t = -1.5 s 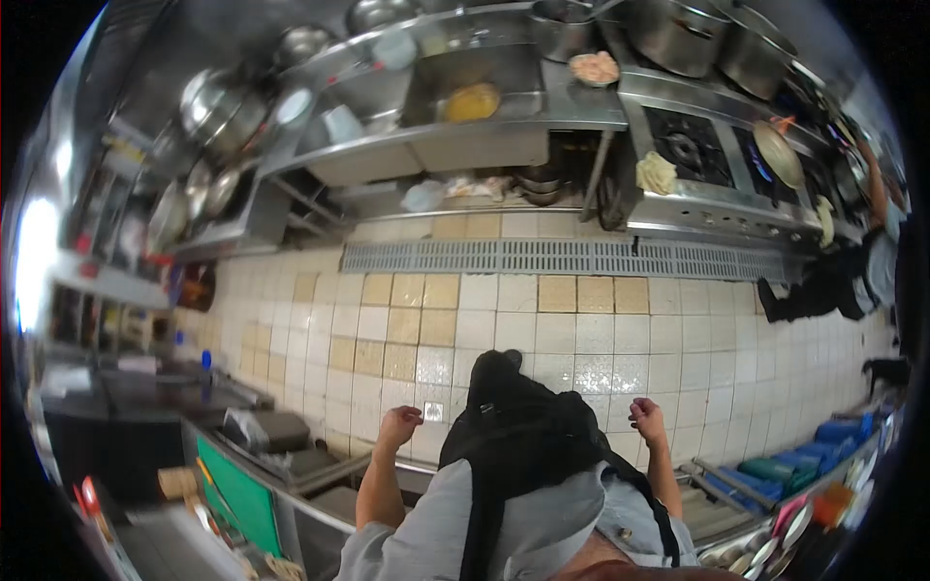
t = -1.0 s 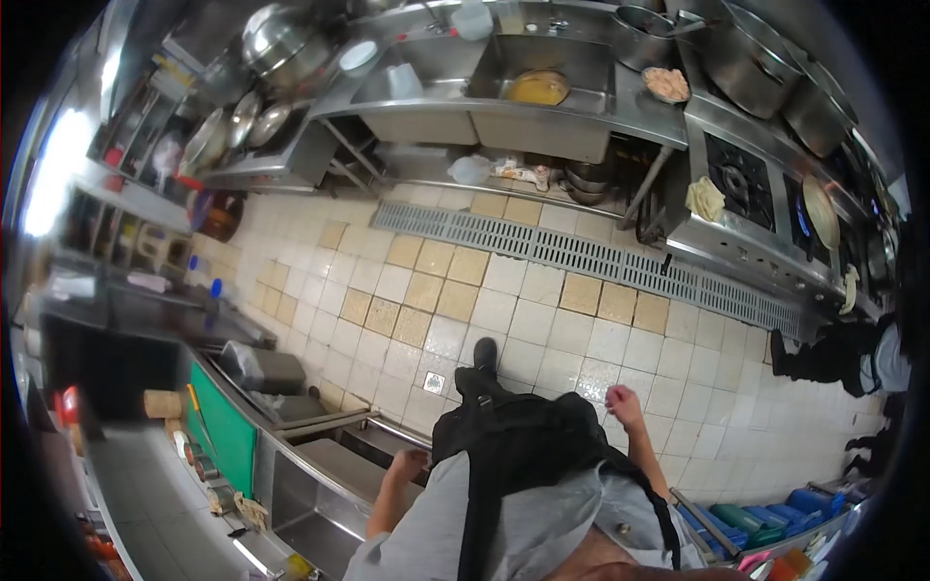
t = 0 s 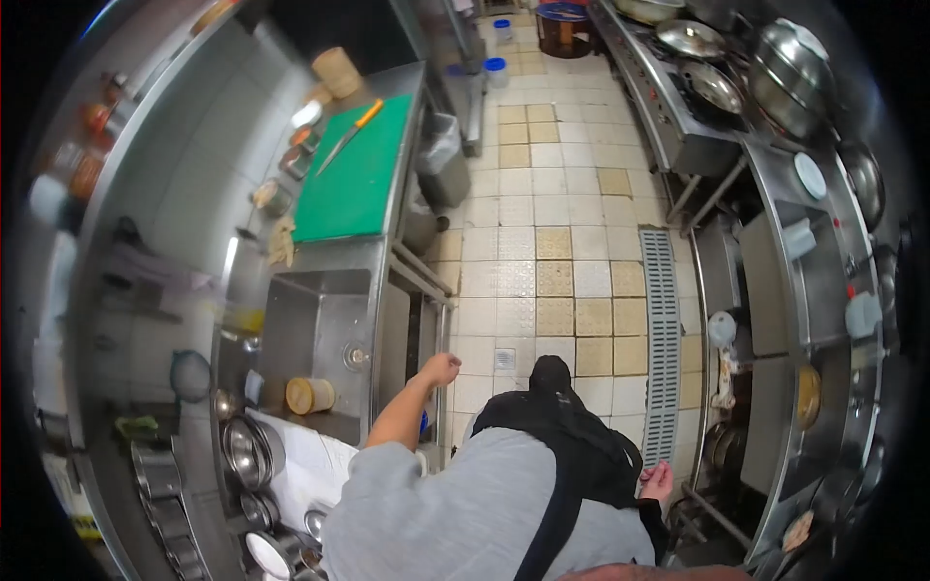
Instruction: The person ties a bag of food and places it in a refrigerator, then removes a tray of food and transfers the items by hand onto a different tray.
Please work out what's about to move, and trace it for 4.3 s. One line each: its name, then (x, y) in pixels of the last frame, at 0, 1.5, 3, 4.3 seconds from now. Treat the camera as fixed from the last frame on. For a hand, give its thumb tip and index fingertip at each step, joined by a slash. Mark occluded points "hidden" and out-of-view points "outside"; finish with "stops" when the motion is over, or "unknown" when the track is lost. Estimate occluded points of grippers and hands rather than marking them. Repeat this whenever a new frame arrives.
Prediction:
left hand: (455, 369)/(459, 363) (450, 308)/(451, 308) (340, 120)/(337, 122) (295, 141)/(291, 139)
right hand: (661, 464)/(659, 460) (650, 282)/(649, 292) (498, 101)/(501, 107) (459, 109)/(462, 113)

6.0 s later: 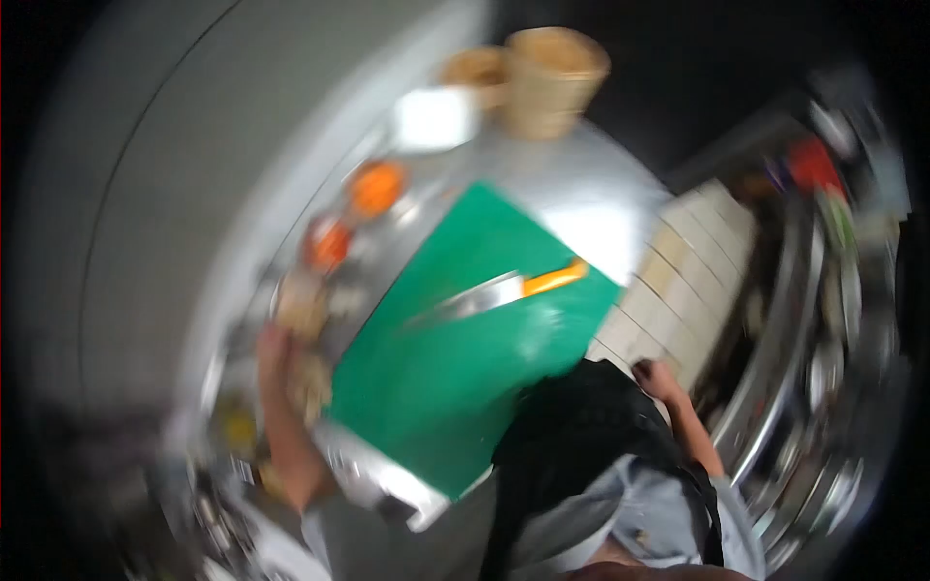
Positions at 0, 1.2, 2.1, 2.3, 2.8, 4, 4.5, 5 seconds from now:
round steel container of wrapped food: (302, 305) (709, 277) (775, 173) (785, 158) (786, 125) (788, 82) (783, 90) (772, 110)
left hand: (288, 325)/(293, 328) (713, 292)/(706, 284) (776, 169)/(777, 168) (786, 153)/(786, 153) (789, 126)/(787, 124) (787, 77)/(786, 76) (783, 85)/(781, 84) (772, 105)/(769, 101)
right hand: (635, 370)/(636, 372) (708, 383)/(703, 385) (788, 296)/(784, 300) (794, 274)/(790, 277) (789, 250)/(786, 253) (801, 167)/(798, 168) (803, 172)/(800, 172) (793, 123)/(791, 124)

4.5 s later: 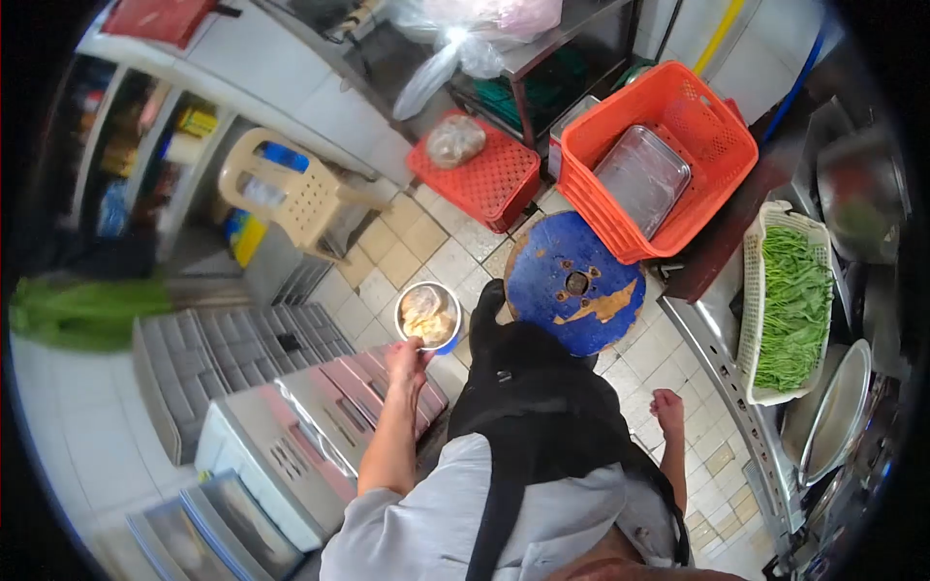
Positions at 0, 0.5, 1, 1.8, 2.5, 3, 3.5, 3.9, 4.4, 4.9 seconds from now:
round steel container of wrapped food: (429, 314) (450, 220) (484, 186) (488, 166) stops
left hand: (420, 339)/(418, 337) (440, 231)/(432, 234) (473, 190)/(472, 192) (408, 289)/(407, 289) (407, 267)/(408, 264) (357, 335)/(356, 331) (372, 192)/(372, 192) (380, 167)/(382, 168) (351, 187)/(353, 187) (370, 165)/(371, 165)
right hand: (655, 392)/(651, 395) (547, 378)/(548, 382) (547, 363)/(548, 367) (535, 345)/(538, 348) (543, 377)/(545, 379) (568, 378)/(565, 383) (531, 392)/(526, 394) (454, 272)/(458, 277) (464, 273)/(465, 281) (468, 304)/(461, 307)

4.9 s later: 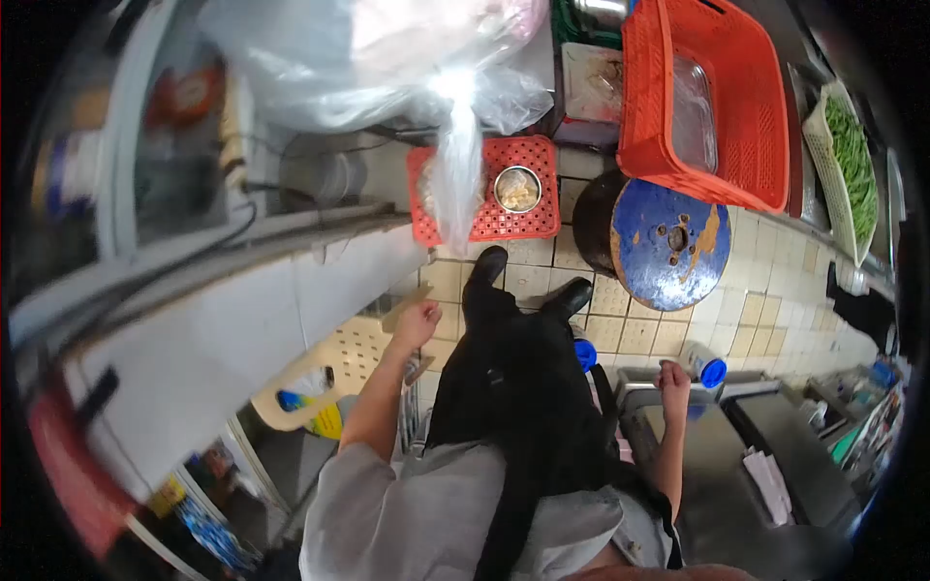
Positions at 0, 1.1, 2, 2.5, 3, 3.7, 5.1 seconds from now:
knotted clear plastic bag of food: (436, 184) (436, 184) (456, 196) (475, 210) stops
left hand: (441, 311)/(436, 307) (513, 191)/(511, 196) (459, 198)/(457, 194) (474, 204)/(471, 201) (473, 199)/(453, 190) (453, 200)/(444, 184) (460, 199)/(458, 181)
right hand: (664, 363)/(657, 368) (534, 342)/(529, 343) (527, 327)/(522, 328) (527, 329)/(522, 331) (525, 321)/(521, 323) (525, 313)/(520, 315) (527, 313)/(522, 316)

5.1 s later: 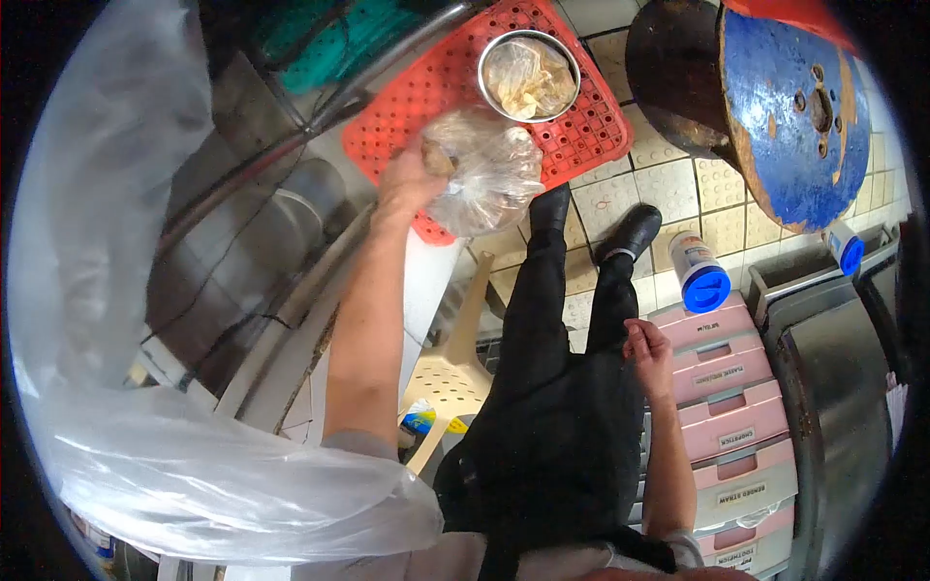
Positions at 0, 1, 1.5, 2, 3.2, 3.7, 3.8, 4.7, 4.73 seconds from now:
pale wrapped food portion: (436, 157) (387, 140) stops
brownish wrapped food portion: hidden hidden hidden hidden (456, 109) (438, 147) (436, 152) (428, 83) (428, 83)
left hand: (439, 176)/(421, 145) (382, 145)/(368, 143) (466, 193)/(474, 179) (475, 137)/(434, 135) (483, 121)/(434, 103) (430, 143)/(407, 142) (437, 138)/(415, 135) (442, 132)/(419, 111) (446, 149)/(429, 127)
right hand: (632, 326)/(625, 326) (634, 317)/(627, 316) (621, 305)/(614, 302) (622, 301)/(617, 298) (614, 293)/(607, 292) (623, 290)/(616, 290) stops

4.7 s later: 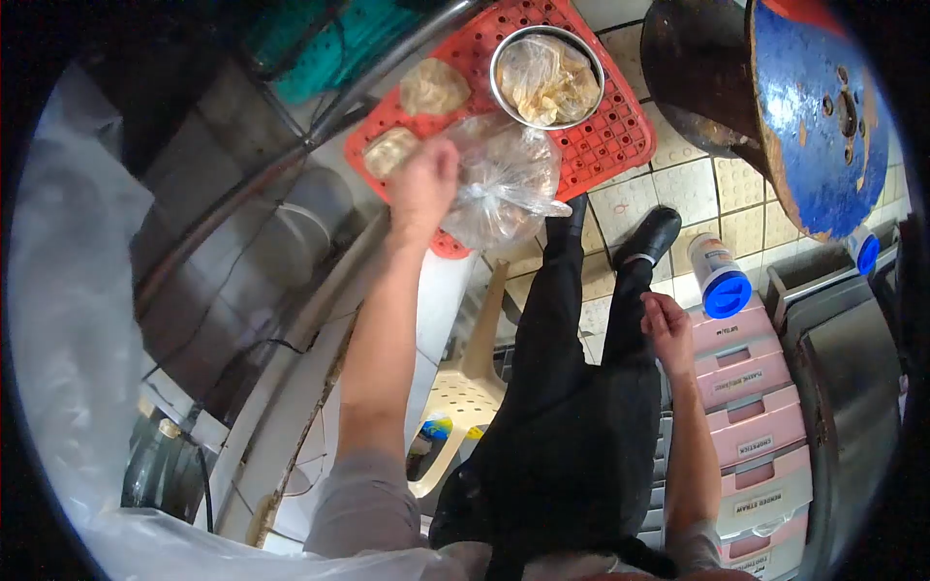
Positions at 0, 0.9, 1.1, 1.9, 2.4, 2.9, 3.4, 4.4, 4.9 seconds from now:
knotted clear plastic bag of food: (498, 180) (501, 188) (500, 189) (491, 187) (493, 188) (497, 199) (499, 205) (840, 506) hidden
pale wrapped food portion: hidden (484, 182) (478, 180) (379, 182) (421, 192) stops
left hand: (457, 161)/(438, 136) (490, 212)/(474, 160) (493, 206)/(468, 164) (378, 180)/(368, 174) (409, 199)/(394, 198) (453, 201)/(454, 208) (463, 191)/(461, 200) (756, 431)/(740, 418) (881, 266)/(872, 267)
right hand: (649, 303)/(642, 300) (543, 239)/(546, 189) (536, 241)/(543, 190) (534, 229)/(544, 184) (547, 240)/(550, 226) (536, 298)/(527, 301) (529, 320)/(517, 322) (790, 512)/(777, 513) unknown

